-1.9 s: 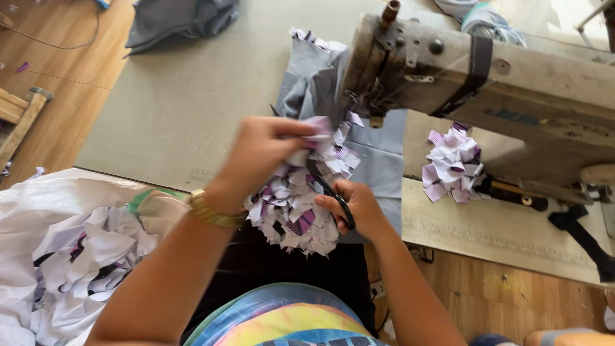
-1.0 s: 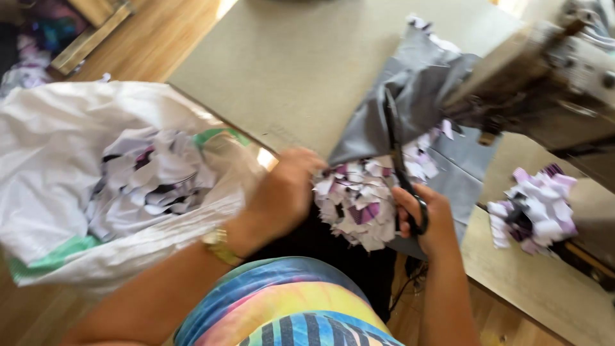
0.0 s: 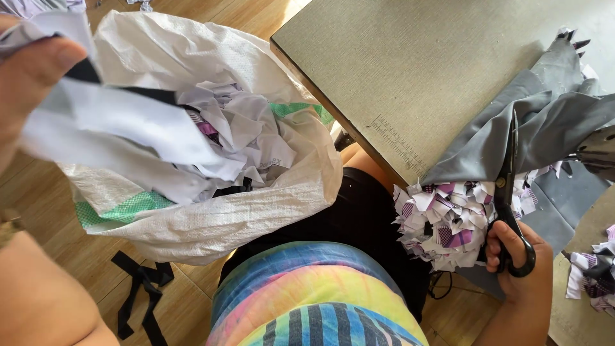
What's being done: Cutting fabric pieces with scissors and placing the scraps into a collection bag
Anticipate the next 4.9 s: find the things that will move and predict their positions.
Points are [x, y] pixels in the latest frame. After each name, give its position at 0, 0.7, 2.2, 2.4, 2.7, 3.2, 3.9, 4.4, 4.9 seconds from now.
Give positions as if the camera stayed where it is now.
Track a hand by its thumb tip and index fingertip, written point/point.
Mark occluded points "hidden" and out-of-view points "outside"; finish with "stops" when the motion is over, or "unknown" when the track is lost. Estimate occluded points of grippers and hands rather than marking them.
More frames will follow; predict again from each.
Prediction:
black tailor scissors: [505, 187] [501, 185] [505, 179] [480, 228] [296, 151] [296, 212] [426, 208] [433, 177] [426, 173]
purple, black and white patterned fabric piece: [202, 125] [204, 121] hidden hidden outside [195, 45] [384, 123] [372, 95] [344, 62]
left hand: [58, 61]/[64, 51] [185, 105]/[179, 103] unknown
right hand: [498, 221]/[495, 237] [496, 219]/[493, 236] [477, 224]/[483, 233] [439, 247]/[469, 228] [301, 213]/[345, 178] [319, 253]/[351, 241] [415, 251]/[431, 267] [418, 217]/[442, 238] [410, 207]/[438, 230]

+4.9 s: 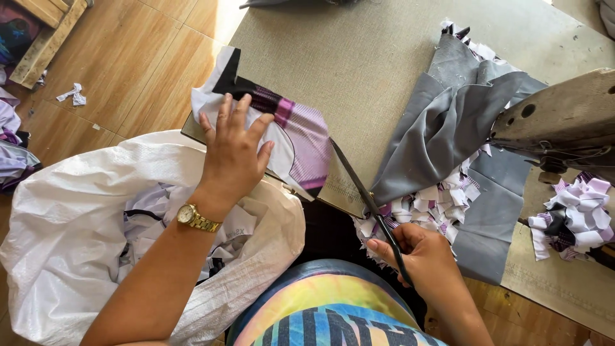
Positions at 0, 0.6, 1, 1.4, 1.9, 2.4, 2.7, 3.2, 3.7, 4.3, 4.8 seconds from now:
black tailor scissors: [373, 207] [383, 208] [379, 211] [367, 232] [345, 217] [343, 215] [329, 196] [325, 189] [328, 181] [318, 155] [311, 131]
purple, black and white patterned fabric piece: [269, 120] [293, 99] [270, 90] [267, 98] [264, 99] [266, 99] [267, 98] [274, 109] stops
left hand: [273, 143]/[270, 113] [270, 130]/[286, 109] [285, 135]/[271, 94] [293, 156]/[265, 109] [296, 165]/[263, 111] [301, 172]/[262, 111] [302, 171]/[263, 113] [309, 185]/[270, 126] [323, 202]/[316, 171] [333, 212]/[323, 187] [332, 217]/[330, 185]
right hand: [369, 244]/[399, 259] [382, 255]/[399, 262] [383, 255]/[379, 256] [380, 281]/[382, 285] [349, 257]/[366, 263] [346, 251]/[367, 261] [329, 233]/[351, 245] [323, 224]/[346, 236] [325, 212]/[342, 237] [310, 183]/[327, 203] [302, 157]/[323, 182]

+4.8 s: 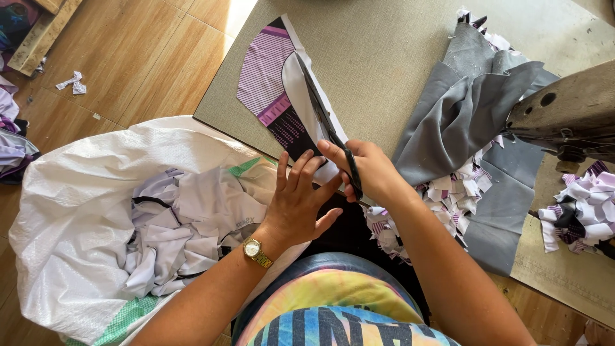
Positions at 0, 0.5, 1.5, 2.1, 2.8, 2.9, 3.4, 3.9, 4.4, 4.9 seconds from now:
black tailor scissors: [325, 120] [321, 97] [323, 82] [326, 78] [381, 99] [395, 103] [401, 147] [374, 197] [361, 183] [354, 178]
purple, black and white patterned fabric piece: [286, 96] [286, 95] [292, 99] [294, 98] [313, 96] [311, 93] [286, 92] [279, 106] [274, 103] [271, 105]
left hand: [343, 208]/[341, 175] [343, 209]/[343, 175] [352, 200]/[346, 176] [353, 190]/[345, 192] [309, 157]/[307, 124] [330, 148]/[324, 111] [301, 131]/[304, 109] [314, 162]/[312, 132] [312, 163]/[310, 128] [312, 164]/[307, 130]
right hand: [315, 146]/[336, 172] [313, 120]/[332, 149] [315, 98]/[338, 125] [319, 99]/[344, 117] [390, 115]/[375, 142] [405, 119]/[381, 147] [406, 173]/[398, 187] [380, 234]/[387, 251] [360, 218]/[364, 235] [355, 211]/[360, 230]

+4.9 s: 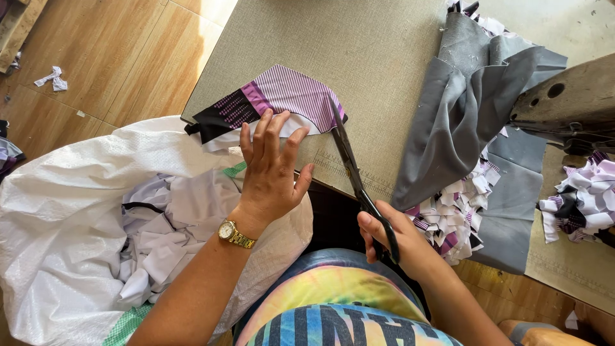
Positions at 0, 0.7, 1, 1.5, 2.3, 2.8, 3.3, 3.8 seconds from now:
black tailor scissors: [357, 180] [349, 157] [350, 152] [356, 154] [353, 189] [346, 182] [339, 185] [344, 185]
left hand: [312, 166]/[306, 131] [312, 166]/[307, 131] [311, 167]/[306, 131] [312, 167]/[309, 131] [313, 166]/[309, 119] [314, 167]/[301, 118] stops
right hand: [359, 214]/[364, 233] [344, 189]/[361, 213] [346, 184]/[362, 207] [356, 181]/[365, 207] [354, 225]/[368, 241] [344, 216]/[359, 236] [337, 219]/[348, 242] [339, 217]/[346, 241]

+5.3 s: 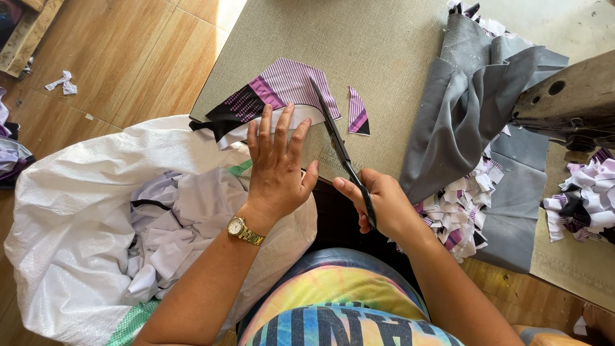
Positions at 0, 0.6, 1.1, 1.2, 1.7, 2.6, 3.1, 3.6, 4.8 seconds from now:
black tailor scissors: [340, 151] [336, 131] [355, 192] [347, 190] [335, 166] [332, 159] [326, 140] [323, 139] [351, 193]
left hand: [316, 165]/[309, 119] [315, 165]/[307, 119] [318, 163]/[300, 119] [318, 161]/[300, 120] [317, 165]/[297, 116] [316, 165]/[300, 118] [316, 165]/[301, 123] [316, 166]/[301, 126] [316, 160]/[290, 130]
right hand: [334, 180]/[353, 201] [332, 161]/[351, 181] [358, 229]/[379, 245] [352, 231]/[375, 245] [331, 200]/[349, 221] [326, 194]/[347, 212] [320, 178]/[342, 198] [318, 174]/[340, 193] [359, 231]/[375, 246]

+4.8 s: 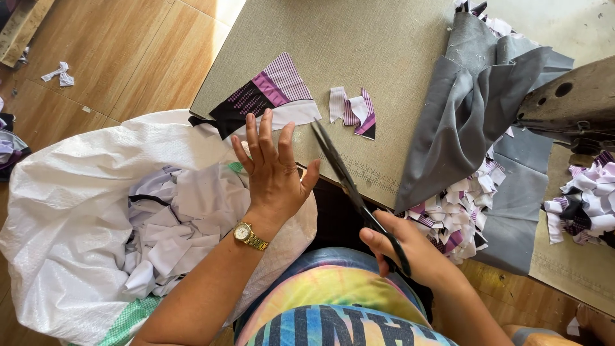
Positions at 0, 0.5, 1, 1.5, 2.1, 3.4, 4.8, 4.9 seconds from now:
black tailor scissors: [353, 192] [336, 171] [327, 155] [320, 142] [334, 125] [332, 171] [367, 169] [372, 190]
purple, black and white patterned fabric piece: [264, 99] [261, 99] [260, 99] [260, 99] [255, 103] [260, 103] [269, 110] [272, 109]
long purple striped fabric strip: hidden hidden hidden hidden [314, 74] [343, 79] stops
left hand: [317, 158]/[292, 126] [320, 162]/[292, 126] [317, 161]/[291, 128] [320, 162]/[292, 127] [317, 163]/[293, 124] [317, 163]/[291, 126] [322, 167]/[305, 123] [321, 167]/[300, 126]
right hand: [360, 230]/[376, 246] [331, 205]/[352, 223] [320, 190]/[344, 210] [314, 174]/[338, 194] [327, 152]/[345, 172] [330, 205]/[351, 223] [366, 204]/[377, 226] [374, 227]/[389, 243]

